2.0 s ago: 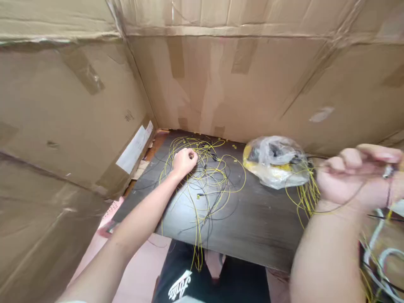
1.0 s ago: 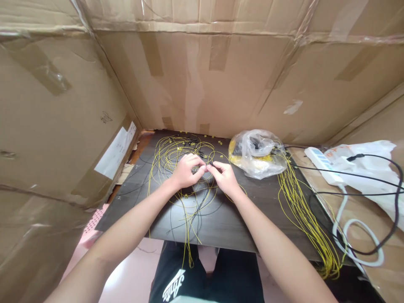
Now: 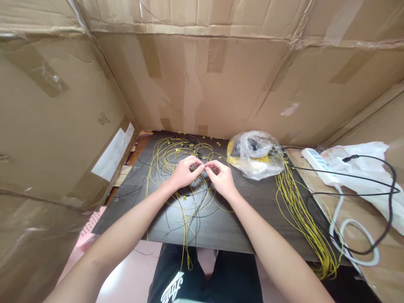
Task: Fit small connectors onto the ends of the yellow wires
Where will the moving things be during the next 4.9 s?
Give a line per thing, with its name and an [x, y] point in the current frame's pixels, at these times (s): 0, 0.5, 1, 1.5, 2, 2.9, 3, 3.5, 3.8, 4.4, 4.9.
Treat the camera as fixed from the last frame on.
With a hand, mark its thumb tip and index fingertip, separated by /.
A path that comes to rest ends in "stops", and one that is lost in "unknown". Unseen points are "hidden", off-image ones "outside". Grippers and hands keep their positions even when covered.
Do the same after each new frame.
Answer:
small yellow connector: [220, 157] [214, 162] [209, 167] [206, 166] [206, 167] [205, 165] [205, 165] [205, 167] [205, 166] [204, 166] hidden
right hand: [205, 168]/[204, 168] [222, 160]/[214, 161] [207, 168]/[211, 160] [206, 167]/[209, 163] [206, 169]/[205, 165] [206, 166]/[207, 163] [206, 167]/[208, 163] [206, 167]/[207, 164] [206, 168]/[204, 166] stops

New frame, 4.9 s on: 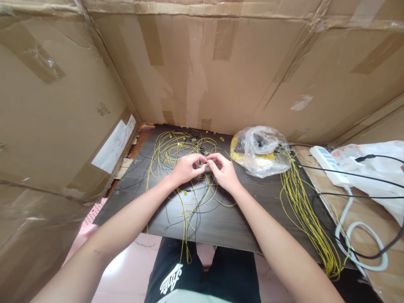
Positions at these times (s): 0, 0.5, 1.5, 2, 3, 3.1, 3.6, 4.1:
right hand: [208, 161]/[206, 160] [210, 161]/[205, 157] [210, 161]/[207, 156] [209, 161]/[205, 159] [208, 162]/[209, 170] [208, 162]/[209, 170] [208, 161]/[210, 171] [208, 159]/[211, 174]

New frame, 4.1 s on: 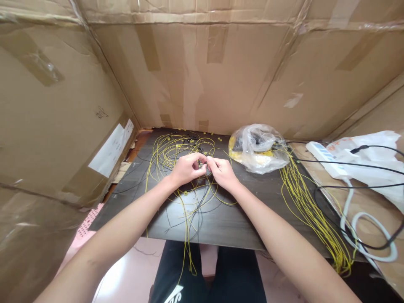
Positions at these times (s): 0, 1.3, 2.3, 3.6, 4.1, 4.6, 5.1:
right hand: [207, 157]/[211, 172] [207, 162]/[205, 169] [208, 160]/[209, 169] [206, 160]/[208, 171] [207, 161]/[206, 165] stops

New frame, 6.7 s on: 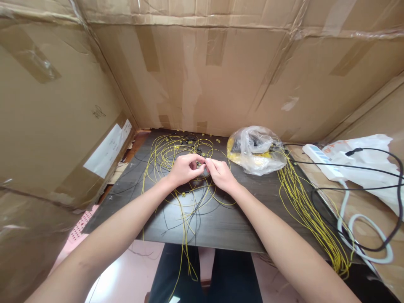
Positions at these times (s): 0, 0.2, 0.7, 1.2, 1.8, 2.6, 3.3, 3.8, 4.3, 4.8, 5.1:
right hand: [205, 159]/[211, 173] [206, 158]/[210, 172] [207, 158]/[208, 172] [206, 160]/[209, 169] [207, 158]/[210, 170] [207, 159]/[209, 170] [207, 159]/[210, 169] [204, 162]/[205, 162] [206, 159]/[208, 168] [206, 156]/[207, 172] [207, 156]/[208, 171]

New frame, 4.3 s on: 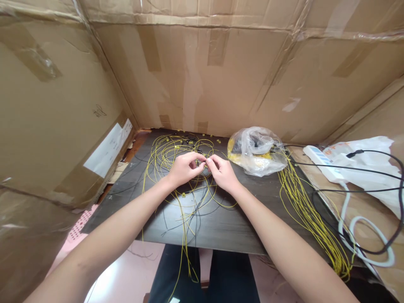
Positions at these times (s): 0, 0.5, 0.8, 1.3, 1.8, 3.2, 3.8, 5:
right hand: [206, 159]/[208, 168] [207, 156]/[208, 172] [208, 156]/[209, 172] [205, 173]/[207, 176] [197, 186]/[195, 187] [207, 158]/[208, 160] [206, 159]/[208, 161] [206, 162]/[204, 162]

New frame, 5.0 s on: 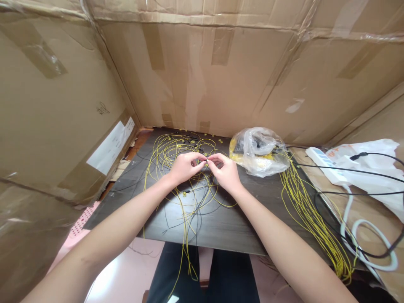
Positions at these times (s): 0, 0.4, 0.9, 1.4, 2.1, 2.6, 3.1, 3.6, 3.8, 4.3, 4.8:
right hand: [208, 161]/[206, 161] [208, 162]/[206, 162] [208, 162]/[207, 161] [208, 162]/[208, 166] [210, 158]/[211, 170] [210, 157]/[212, 171] [209, 160]/[210, 167] [209, 158]/[210, 168] [209, 157]/[208, 169] [209, 158]/[209, 169] [210, 162]/[208, 165]

